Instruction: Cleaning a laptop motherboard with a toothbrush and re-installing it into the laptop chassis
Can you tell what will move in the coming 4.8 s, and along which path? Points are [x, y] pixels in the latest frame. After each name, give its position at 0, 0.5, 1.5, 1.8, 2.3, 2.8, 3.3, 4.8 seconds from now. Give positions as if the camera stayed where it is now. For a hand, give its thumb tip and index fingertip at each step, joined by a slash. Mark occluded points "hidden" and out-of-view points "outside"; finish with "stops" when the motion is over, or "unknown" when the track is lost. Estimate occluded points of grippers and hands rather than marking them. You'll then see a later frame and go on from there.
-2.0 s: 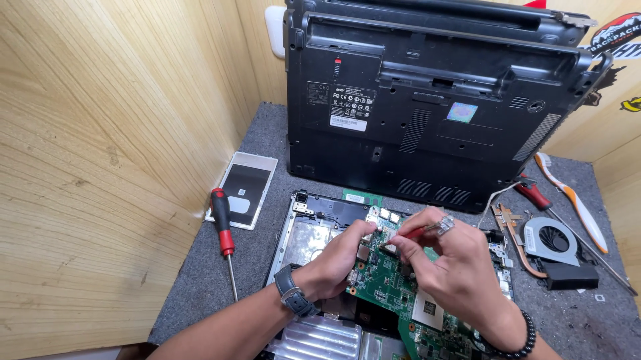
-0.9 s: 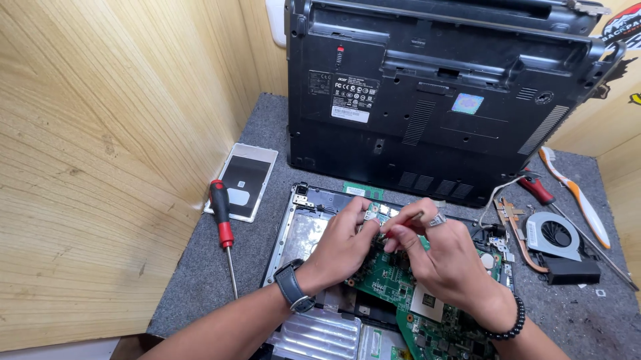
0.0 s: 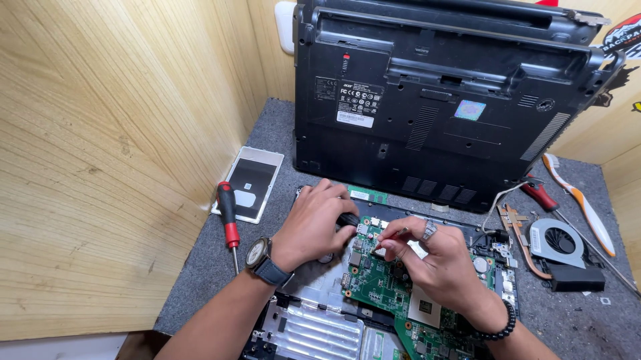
black-handled screwdriver: [349, 220] [346, 205] [332, 185] stops
left hand: [354, 229]/[356, 215] [334, 203]/[339, 188] [383, 234]/[399, 233] [388, 227]/[392, 236] [372, 229]/[383, 237] [385, 238]/[398, 250] [392, 233]/[398, 243] [387, 229]/[397, 229]
right hand: [384, 241]/[382, 238] [380, 244]/[373, 238] [386, 240]/[379, 248] [375, 243]/[384, 241] [379, 241]/[391, 254] [374, 244]/[392, 259] [381, 242]/[406, 261] [384, 244]/[378, 227]

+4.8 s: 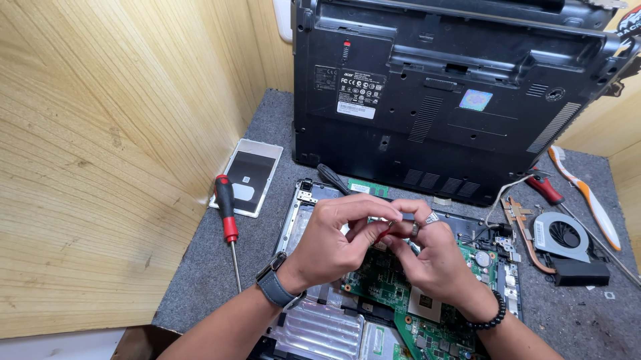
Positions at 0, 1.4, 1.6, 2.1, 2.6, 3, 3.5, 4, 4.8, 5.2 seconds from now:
small red precision screwdriver: [387, 230] [391, 222] [396, 219] [430, 198] [577, 251] [639, 301] outside outside [612, 294] [628, 309]
left hand: [389, 223]/[399, 224] [395, 232]/[399, 219] [388, 225]/[400, 212] [379, 235]/[390, 231] [384, 232]/[382, 235] [385, 236]/[383, 239] [384, 235]/[382, 240] [383, 234]/[382, 240] [381, 267]/[389, 217] [380, 258]/[384, 219]
right hand: [386, 238]/[380, 221] [387, 237]/[382, 231] [390, 236]/[384, 227] [419, 211]/[416, 190] [564, 255]/[567, 239] [621, 302]/[629, 295] [636, 311]/outside [618, 311]/outside [614, 311]/[622, 309] [599, 309]/[623, 300]

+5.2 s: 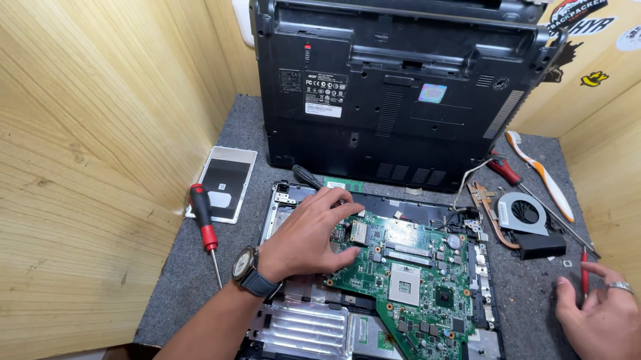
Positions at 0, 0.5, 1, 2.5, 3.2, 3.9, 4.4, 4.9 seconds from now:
white and orange toothbrush: [542, 174] [542, 174] [542, 174] [537, 176] [549, 157] [388, 221] stops
small wireless card: [359, 233] [358, 235] [357, 234] [355, 195] [335, 188] stops
left hand: [359, 251]/[360, 213] [358, 246]/[357, 226] [355, 245]/[354, 226] [355, 212]/[349, 183] [338, 186]/[346, 188] [335, 185]/[350, 186] [336, 187]/[349, 189] [340, 191]/[352, 192]
right hand: [562, 278]/[582, 268] [452, 253]/[455, 236] [377, 262]/[380, 246] [560, 205]/[555, 200] [514, 221]/[536, 183] [424, 256]/[410, 230] stops

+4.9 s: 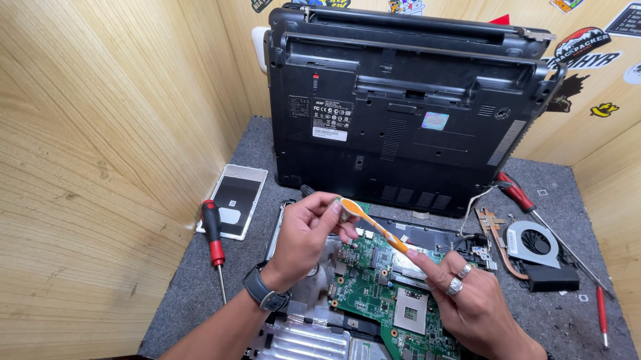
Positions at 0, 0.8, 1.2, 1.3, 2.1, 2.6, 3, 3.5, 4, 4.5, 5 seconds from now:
small wireless card: [343, 211] [359, 230] [355, 227] [341, 216] [334, 206] [336, 211] [330, 205] [338, 213] [330, 205] [342, 217] [338, 214]
left hand: [346, 211]/[358, 212] [357, 223]/[366, 230] [354, 220]/[363, 227] [345, 212]/[356, 217] [341, 208]/[351, 211] [346, 213]/[350, 210] [340, 207]/[345, 206] [350, 217]/[356, 215] [343, 214]/[351, 210] [352, 219]/[358, 217] [353, 219]/[361, 218]

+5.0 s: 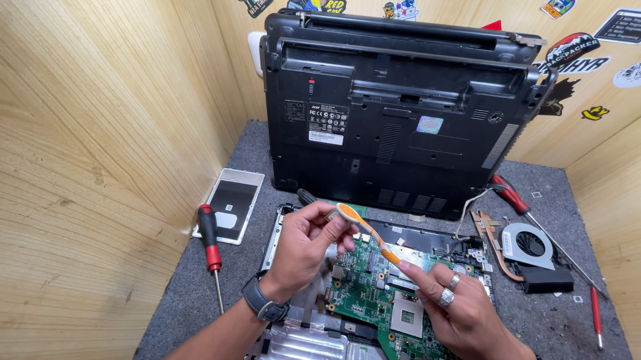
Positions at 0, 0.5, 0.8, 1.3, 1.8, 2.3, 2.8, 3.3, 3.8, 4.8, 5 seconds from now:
small wireless card: [335, 217] [344, 224] [349, 227] [329, 212] [345, 224] [341, 222] [330, 213] [347, 226] [331, 215] [348, 228] [340, 222]

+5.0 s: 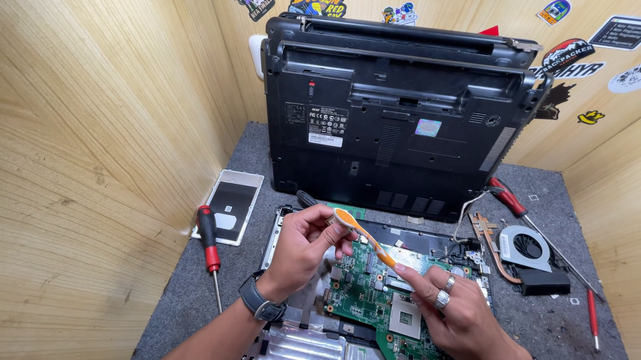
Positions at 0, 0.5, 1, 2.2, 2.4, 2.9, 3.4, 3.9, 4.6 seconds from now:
small wireless card: [340, 223] [323, 209] [347, 230] [331, 214] [332, 217] [326, 210] [342, 224] [335, 220] [346, 232]
left hand: [347, 224]/[354, 225] [332, 213]/[339, 212] [356, 233]/[361, 240] [342, 221]/[349, 221] [343, 222]/[350, 222] [338, 218]/[344, 215] [349, 228]/[356, 228] [345, 223]/[353, 226] [351, 232]/[358, 236]

